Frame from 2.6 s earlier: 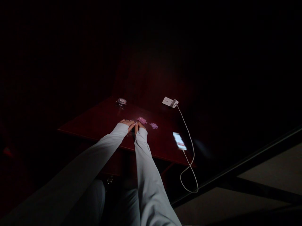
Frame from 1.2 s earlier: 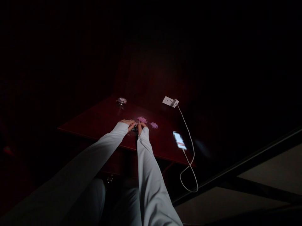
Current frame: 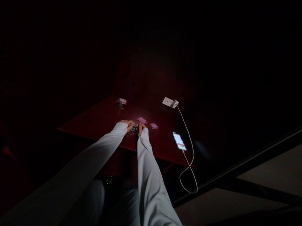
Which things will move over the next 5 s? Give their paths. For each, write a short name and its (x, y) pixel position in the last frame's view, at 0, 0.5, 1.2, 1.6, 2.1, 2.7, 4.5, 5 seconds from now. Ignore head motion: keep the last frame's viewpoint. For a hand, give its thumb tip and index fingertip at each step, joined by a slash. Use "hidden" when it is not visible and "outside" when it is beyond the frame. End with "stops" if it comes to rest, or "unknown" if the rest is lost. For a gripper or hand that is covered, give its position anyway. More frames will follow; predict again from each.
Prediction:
left hand: (133, 123)/(134, 126) (133, 123)/(134, 126) (133, 123)/(134, 126) (134, 124)/(134, 128) (132, 122)/(131, 126) (125, 117)/(126, 121) (131, 124)/(133, 123) (132, 122)/(132, 121)
right hand: (138, 119)/(136, 127) (137, 119)/(137, 127) (136, 121)/(135, 127) (136, 122)/(135, 128) (155, 123)/(150, 126) (158, 124)/(157, 125) (150, 118)/(140, 123) (149, 119)/(136, 125)

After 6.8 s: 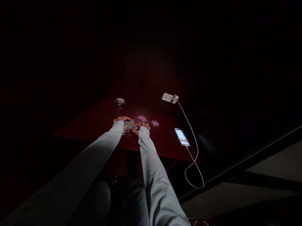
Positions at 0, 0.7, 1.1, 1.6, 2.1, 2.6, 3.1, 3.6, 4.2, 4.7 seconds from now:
right hand: (133, 130)/(133, 128) (135, 126)/(134, 126) (135, 126)/(134, 126) (137, 125)/(135, 124) (134, 124)/(133, 126) (134, 123)/(133, 126) stops

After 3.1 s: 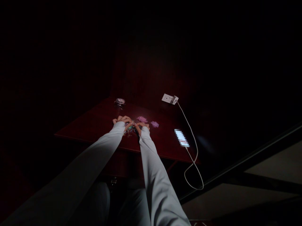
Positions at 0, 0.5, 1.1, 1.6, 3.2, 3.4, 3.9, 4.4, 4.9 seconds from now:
left hand: (133, 121)/(131, 124) (131, 122)/(131, 124) (132, 123)/(130, 125) (131, 121)/(131, 124) (129, 123)/(128, 124) (129, 123)/(129, 124) (128, 122)/(127, 123) (126, 121)/(126, 124) (119, 119)/(120, 117)
right hand: (133, 124)/(133, 126) (135, 124)/(134, 126) (135, 123)/(134, 126) (135, 123)/(134, 125) (133, 122)/(132, 127) (132, 121)/(132, 127) (136, 121)/(135, 127) (136, 122)/(136, 128) (147, 126)/(146, 130)

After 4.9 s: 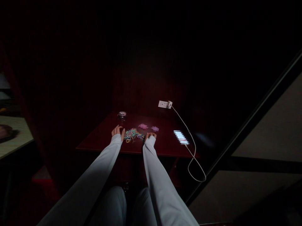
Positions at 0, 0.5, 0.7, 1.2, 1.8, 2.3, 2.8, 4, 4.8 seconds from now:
left hand: (123, 129)/(123, 127) (128, 128)/(131, 128) (124, 125)/(129, 125) (129, 130)/(131, 131) (131, 133)/(132, 135) (133, 134)/(133, 136) (133, 134)/(133, 135) (134, 131)/(133, 134) (137, 132)/(136, 134)
right hand: (148, 132)/(148, 135) (145, 131)/(144, 134) (141, 131)/(140, 134) (134, 136)/(133, 137) (129, 136)/(129, 139) (136, 135)/(135, 137) (134, 135)/(133, 138) (131, 133)/(135, 137) unknown

